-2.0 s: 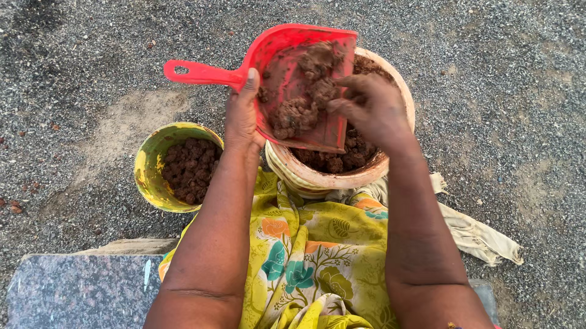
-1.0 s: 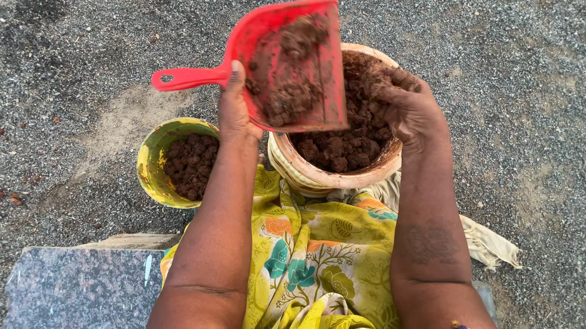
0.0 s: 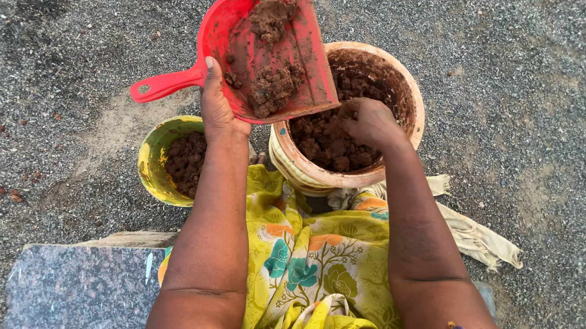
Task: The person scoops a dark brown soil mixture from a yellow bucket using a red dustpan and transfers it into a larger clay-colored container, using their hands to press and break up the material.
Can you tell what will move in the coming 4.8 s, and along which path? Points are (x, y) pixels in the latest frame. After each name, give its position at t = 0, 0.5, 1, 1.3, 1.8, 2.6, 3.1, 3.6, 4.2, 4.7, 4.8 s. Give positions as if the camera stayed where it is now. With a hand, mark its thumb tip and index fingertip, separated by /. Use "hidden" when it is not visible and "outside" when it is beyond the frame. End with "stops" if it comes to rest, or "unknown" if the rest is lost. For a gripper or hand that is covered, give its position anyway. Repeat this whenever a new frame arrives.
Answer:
red plastic dustpan: (260, 57) (267, 63) (304, 91) (315, 101) (313, 98) (318, 102) (259, 61) (254, 60) (329, 97) (253, 59) (253, 60)
clump of dark brown soil: (273, 90) (278, 95) (301, 123) (307, 130) (306, 129) (308, 131) (270, 93) (267, 89) (315, 129) (263, 88) (264, 89)
left hand: (209, 59)/(222, 46) (217, 62)/(228, 49) (264, 66)/(274, 65) (278, 72)/(283, 69) (274, 71)/(283, 66) (277, 70)/(286, 68) (208, 57)/(226, 50) (202, 58)/(215, 48) (290, 69)/(293, 65) (197, 55)/(217, 42) (199, 56)/(216, 44)
right hand: (342, 124)/(338, 111) (392, 89)/(383, 79) (366, 82)/(369, 52) (349, 107)/(346, 61) (370, 87)/(382, 74) (370, 98)/(365, 71) (401, 65)/(403, 52) (370, 97)/(356, 80) (339, 105)/(330, 72) (396, 78)/(401, 61) (383, 84)/(382, 65)

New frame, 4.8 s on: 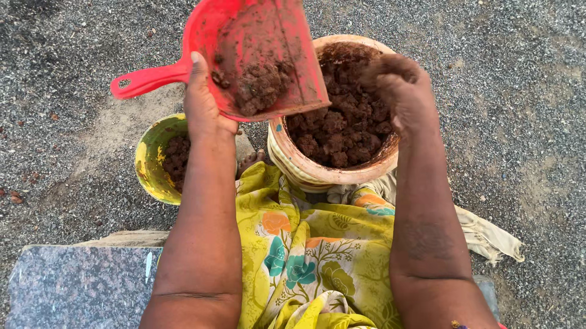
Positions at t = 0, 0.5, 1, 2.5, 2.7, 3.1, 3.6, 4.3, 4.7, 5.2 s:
red plastic dustpan: (249, 57) (327, 86) (352, 97) (297, 68) (303, 69) (318, 78) (315, 77) (264, 60) (290, 64) (306, 68)
clump of dark brown soil: (261, 86) (320, 122) (325, 138) (299, 103) (302, 106) (302, 108) (306, 105) (270, 83) (291, 90) (301, 97)
left hand: (194, 53)/(212, 41) (279, 62)/(292, 58) (303, 70)/(315, 65) (232, 54)/(250, 51) (240, 56)/(258, 52) (260, 56)/(277, 52) (255, 59)/(273, 54) (200, 54)/(221, 43) (227, 55)/(247, 47) (248, 57)/(263, 51)
right hand: (381, 79)/(381, 60) (341, 83)/(343, 61) (316, 98)/(321, 78) (358, 98)/(361, 73) (323, 121)/(322, 78) (319, 113)/(314, 85) (355, 77)/(365, 62) (370, 113)/(369, 109) (337, 112)/(345, 71) (326, 112)/(326, 87)

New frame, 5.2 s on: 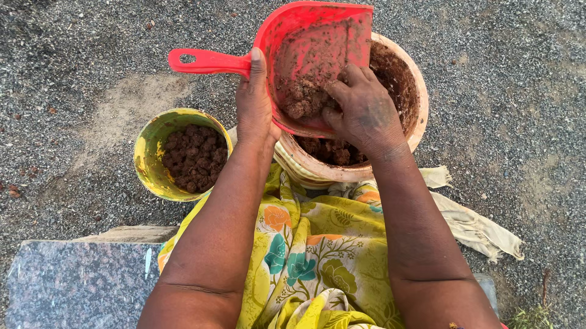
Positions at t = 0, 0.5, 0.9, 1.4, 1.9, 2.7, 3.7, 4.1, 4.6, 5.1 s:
red plastic dustpan: (310, 68) (296, 64) (267, 58) (294, 63) (323, 68) (324, 76) (278, 58) (331, 77) stops
clump of dark brown soil: (305, 97) (290, 93) (268, 83) (289, 92) (312, 101) (308, 105) (269, 91) (307, 117) (328, 92) (340, 85)
left hand: (253, 56)/(268, 51) (235, 53)/(254, 48) (205, 51)/(224, 40) (232, 53)/(251, 47) (263, 57)/(278, 51) (263, 59)/(281, 58) (217, 57)/(234, 48) (279, 62)/(292, 59) stops
right hand: (330, 112)/(330, 87) (372, 90)/(370, 82) (379, 115)/(378, 113) (377, 72)/(375, 66) (327, 118)/(329, 84) (343, 78)/(361, 78) (366, 95)/(359, 88) (312, 129)/(297, 92) (332, 106)/(340, 76) (323, 93)/(348, 79)

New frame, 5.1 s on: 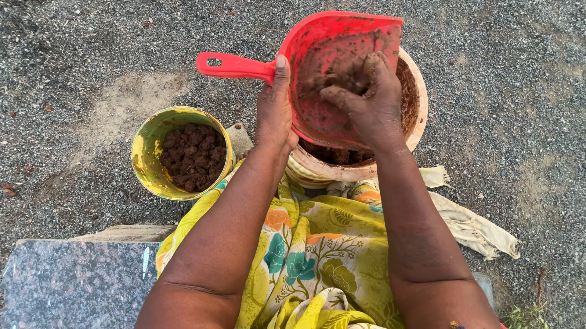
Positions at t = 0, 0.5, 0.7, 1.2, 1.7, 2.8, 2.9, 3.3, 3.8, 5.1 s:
red plastic dustpan: (336, 77) (282, 57) (252, 47) (256, 49) (274, 55) (330, 74) (333, 75) (334, 76) (335, 76) (300, 60)
clump of dark brown soil: (341, 84) (277, 67) (249, 55) (251, 56) (269, 63) (310, 87) (312, 90) (343, 70) (344, 76) (307, 96)
left hand: (278, 63)/(292, 58) (221, 57)/(236, 47) (187, 56)/(202, 42) (190, 55)/(205, 44) (212, 56)/(227, 49) (280, 65)/(294, 60) (282, 64)/(292, 58) (280, 64)/(294, 61) (280, 64)/(294, 60) (244, 54)/(253, 45)
right hand: (324, 92)/(349, 78) (382, 71)/(388, 44) (362, 89)/(362, 69) (305, 126)/(298, 117) (331, 118)/(325, 106) (320, 98)/(312, 69) (322, 98)/(316, 74) (347, 76)/(351, 53) (353, 84)/(357, 64) (375, 83)/(382, 81)

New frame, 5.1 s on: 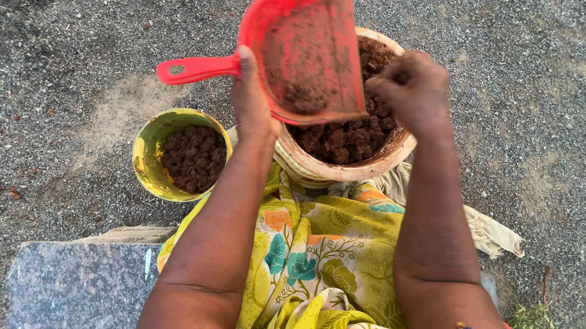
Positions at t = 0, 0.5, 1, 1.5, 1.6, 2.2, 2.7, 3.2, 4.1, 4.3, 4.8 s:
red plastic dustpan: (298, 59) (317, 68) (313, 65) (289, 57) (293, 60) (311, 65) (262, 51) (261, 51) (162, 149) (167, 139) (173, 139)
clump of dark brown soil: (305, 95) (315, 104) (309, 110) (292, 99) (297, 102) (320, 96) hidden hidden hidden hidden hidden
left hand: (241, 54)/(251, 45) (265, 59)/(277, 52) (259, 60)/(272, 52) (230, 53)/(239, 41) (237, 55)/(249, 43) (260, 61)/(273, 53) (203, 52)/(212, 37) (196, 50)/(210, 37) (131, 184)/(145, 172) (137, 175)/(152, 168) (145, 170)/(152, 166)
right hand: (374, 81)/(381, 79) (310, 121)/(324, 91) (366, 70)/(374, 62) (390, 81)/(386, 75) (387, 79)/(382, 71) (319, 102)/(312, 89) (381, 86)/(377, 70) (362, 103)/(365, 87) (241, 161)/(239, 145) (235, 171)/(238, 153) (230, 205)/(231, 160)

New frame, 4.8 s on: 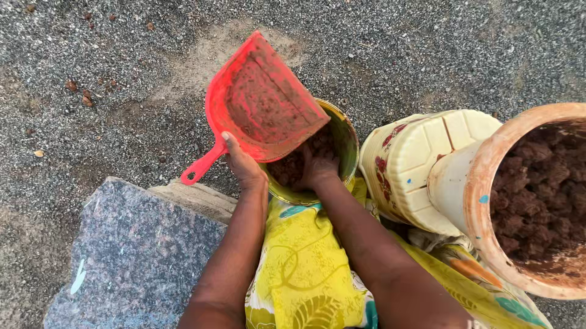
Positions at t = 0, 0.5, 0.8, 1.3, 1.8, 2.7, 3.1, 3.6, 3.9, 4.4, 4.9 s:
red plastic dustpan: (259, 102) (256, 103) (253, 104) (251, 102) (251, 104) (248, 102) (249, 99) (254, 100) (257, 106) (250, 118) (248, 118)
handful of dark brown soil: hidden hidden hidden hidden hidden (292, 169) (281, 126) (261, 118) (261, 126) (255, 137) (254, 136)
left hand: (223, 133)/(225, 125) (221, 135)/(224, 127) (220, 135)/(223, 128) (220, 135)/(222, 125) (220, 134)/(218, 125) (215, 134)/(218, 126) (219, 132)/(217, 123) (224, 133)/(226, 122) (226, 137)/(230, 127) (223, 148)/(227, 138) (218, 146)/(221, 140)
right hand: (294, 191)/(305, 139) (289, 188)/(289, 144) (292, 185)/(289, 146) (291, 172)/(294, 152) (292, 164)/(295, 156) (298, 167)/(296, 147) (281, 125)/(290, 97) (279, 140)/(260, 125) (312, 150)/(308, 138) (283, 147)/(292, 131) (276, 152)/(289, 131)

